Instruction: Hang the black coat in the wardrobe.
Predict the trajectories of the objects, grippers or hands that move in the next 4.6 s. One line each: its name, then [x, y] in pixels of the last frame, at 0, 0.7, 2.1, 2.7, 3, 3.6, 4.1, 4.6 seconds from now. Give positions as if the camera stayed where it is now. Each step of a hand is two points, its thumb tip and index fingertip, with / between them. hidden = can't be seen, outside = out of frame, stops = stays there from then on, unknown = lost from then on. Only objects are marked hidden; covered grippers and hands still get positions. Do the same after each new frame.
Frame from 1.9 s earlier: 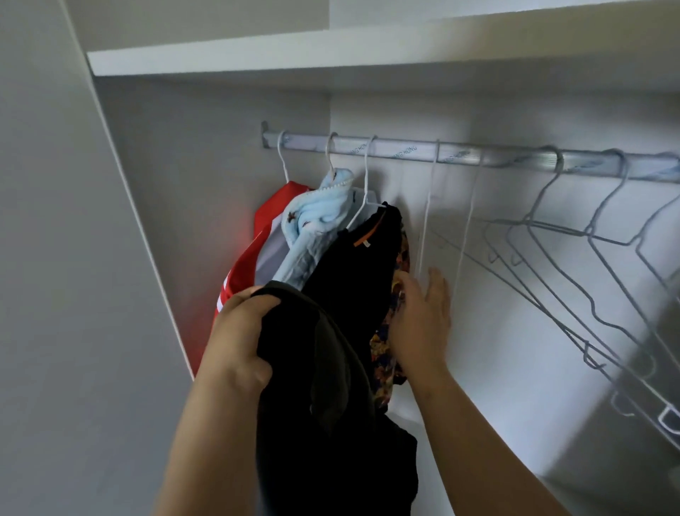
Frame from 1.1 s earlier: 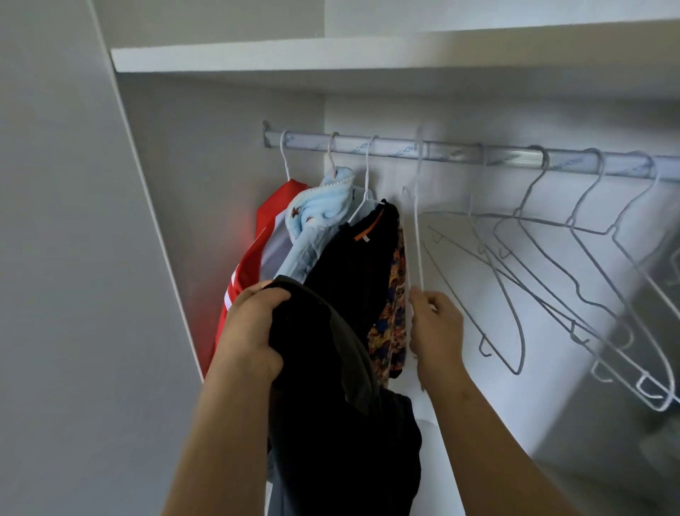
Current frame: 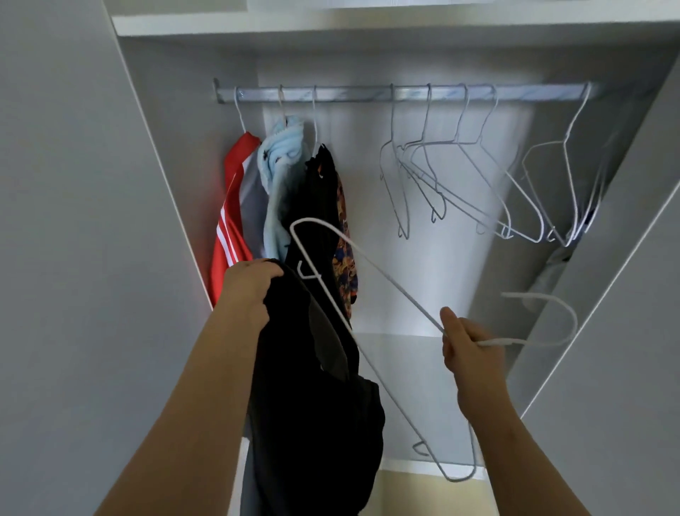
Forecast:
black coat: [308, 399] [340, 421] [386, 413] [348, 398] [340, 402] [336, 440] [363, 434] [409, 411]
white wire hanger: [398, 346] [455, 392] [476, 347] [432, 299] [400, 298] [357, 367] [367, 339] [402, 304]
left hand: [282, 273]/[285, 266] [350, 271]/[337, 262] [433, 294]/[405, 285] [393, 246]/[383, 229] [359, 254]/[363, 246] [318, 334]/[288, 317] [331, 306]/[304, 309] [362, 284]/[337, 276]
right hand: [441, 310]/[454, 349] [453, 321]/[477, 363] [475, 272]/[505, 265] [410, 398]/[399, 351] [409, 415]/[422, 410] [444, 361]/[444, 373] [427, 300]/[424, 318] [473, 261]/[479, 292]

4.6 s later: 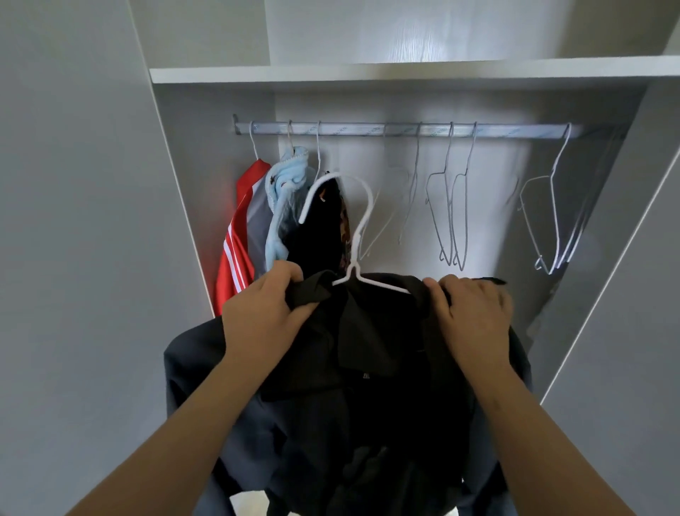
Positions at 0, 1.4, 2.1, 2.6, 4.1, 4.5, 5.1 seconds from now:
black coat: [356, 404] [391, 422] [413, 418] [446, 416] [312, 277] [301, 254] [293, 216]
white wire hanger: [356, 309] [394, 345] [437, 337] [449, 336] [329, 217] [339, 205] [318, 157]
left hand: [322, 289]/[301, 280] [356, 281]/[353, 278] [415, 308]/[387, 299] [415, 302]/[379, 311] [305, 210]/[309, 205] [309, 193]/[313, 189] [307, 192]/[309, 186]
right hand: [427, 277]/[434, 305] [450, 298]/[454, 332] [475, 289]/[470, 322] [476, 290]/[469, 328] [334, 251]/[333, 243] [339, 237]/[341, 229] [317, 190]/[317, 182]

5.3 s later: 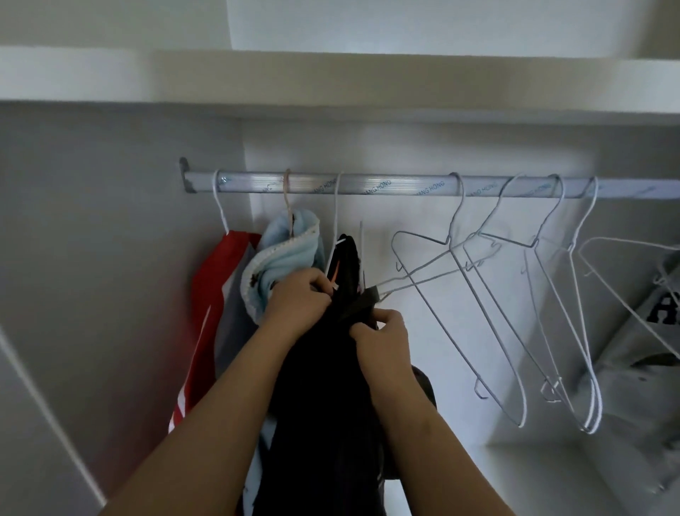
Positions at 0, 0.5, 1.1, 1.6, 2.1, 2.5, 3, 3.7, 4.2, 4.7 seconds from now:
black coat: [340, 410] [335, 423] [366, 376] [391, 386] [402, 409] [404, 414] [406, 422] [393, 403] stops
white wire hanger: [362, 266] [366, 264] [395, 184] [393, 214] [433, 229] [430, 227] [435, 230] hidden hidden hidden
left hand: [323, 299]/[333, 294] [346, 299]/[343, 318] [332, 277]/[337, 272] [337, 295]/[343, 271] [307, 336]/[320, 320] [351, 345]/[358, 318] [353, 409]/[320, 356] outside unknown
right hand: [351, 327]/[358, 312] [347, 333]/[357, 318] [381, 255]/[379, 236] [395, 281]/[392, 261] [440, 342]/[444, 315] [401, 345]/[396, 318] [394, 416]/[412, 377] outside unknown

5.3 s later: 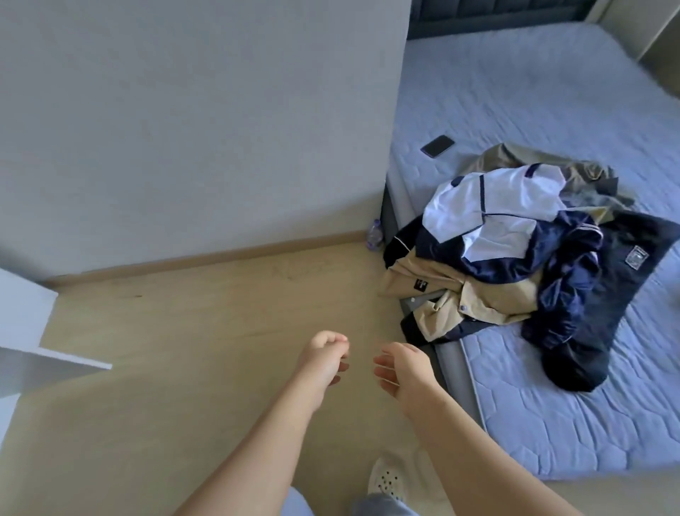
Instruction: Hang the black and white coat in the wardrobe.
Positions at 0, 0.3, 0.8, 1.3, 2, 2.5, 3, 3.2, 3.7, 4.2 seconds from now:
black and white zip coat: [505, 229] [505, 229] [505, 229] [505, 229] [500, 231] [507, 199] [524, 212] [512, 196] [389, 181] [180, 269]
left hand: [344, 342]/[349, 340] [399, 289]/[407, 288] [423, 209]/[430, 209] [444, 227]/[457, 229] [470, 247]/[473, 249] [477, 180]/[482, 180] [534, 169]/[531, 166] [523, 128]/[524, 127] [355, 111]/[356, 109] [85, 219]/[78, 220]
right hand: [383, 352]/[380, 350] [428, 316]/[428, 310] [454, 243]/[447, 242] [484, 252]/[486, 246] [493, 256]/[484, 270] [522, 193]/[518, 178] [571, 182]/[575, 175] [552, 161]/[550, 175] [405, 106]/[401, 125] [117, 171]/[138, 190]

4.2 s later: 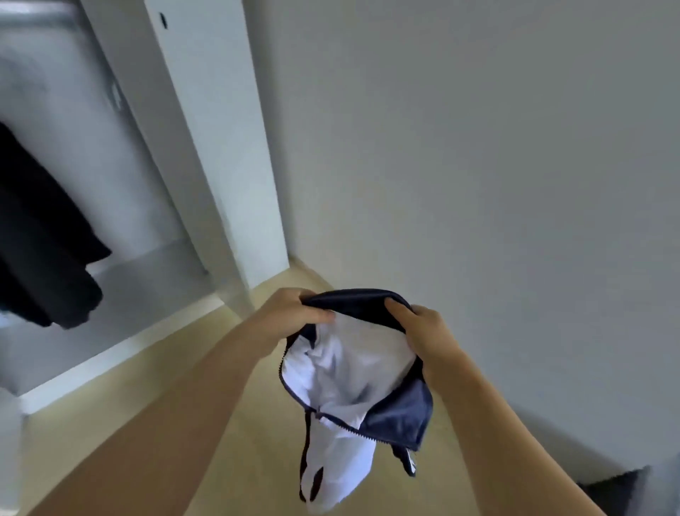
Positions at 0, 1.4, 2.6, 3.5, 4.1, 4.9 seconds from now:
black and white zip coat: [351, 383] [93, 247] outside outside outside outside
left hand: [334, 316]/[330, 315] outside outside outside outside outside
right hand: [383, 299]/[382, 321] [78, 187]/[92, 198] outside outside outside outside

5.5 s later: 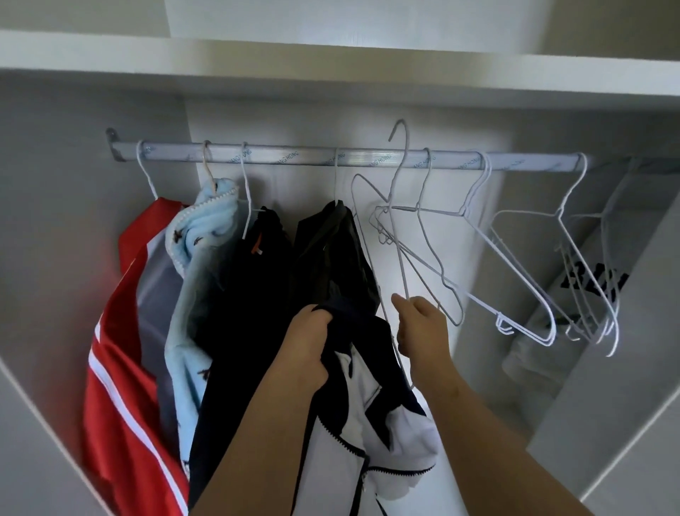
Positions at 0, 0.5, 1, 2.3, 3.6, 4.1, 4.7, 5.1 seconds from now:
black and white zip coat: [361, 426] outside outside outside outside outside outside outside
white wire hanger: [388, 271] [414, 368] outside outside outside outside outside outside
left hand: [330, 315]/[333, 307] [329, 371]/[333, 360] [392, 481]/[390, 451] [329, 446]/[292, 425] outside outside outside outside
right hand: [393, 297]/[412, 318] [421, 416]/[448, 444] outside outside outside outside outside outside

